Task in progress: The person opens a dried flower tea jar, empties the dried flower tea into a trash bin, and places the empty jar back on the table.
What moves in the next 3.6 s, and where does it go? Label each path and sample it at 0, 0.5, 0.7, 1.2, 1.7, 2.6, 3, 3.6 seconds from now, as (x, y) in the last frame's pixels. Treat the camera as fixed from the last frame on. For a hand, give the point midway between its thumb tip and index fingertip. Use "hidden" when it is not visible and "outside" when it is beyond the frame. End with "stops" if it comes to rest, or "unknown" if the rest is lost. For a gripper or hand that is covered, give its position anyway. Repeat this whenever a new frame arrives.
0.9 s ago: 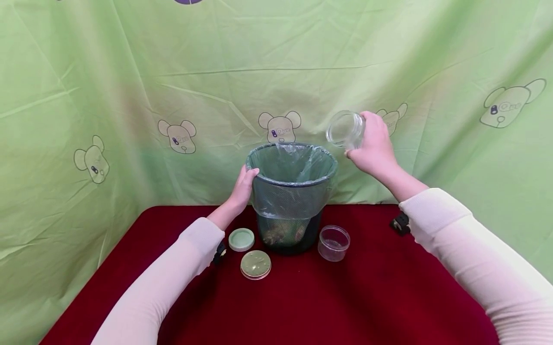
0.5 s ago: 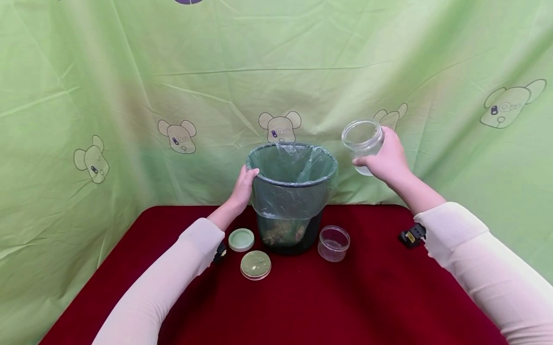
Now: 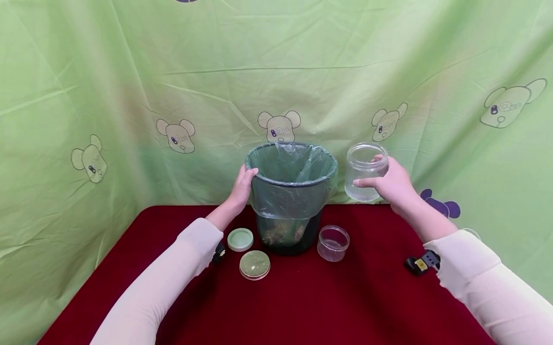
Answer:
clear glass jar: (366, 172) (353, 201) (344, 213) (329, 234) (317, 250) (310, 259) stops
right hand: (372, 170) (359, 200) (350, 212) (335, 232) (323, 248) (316, 259) stops

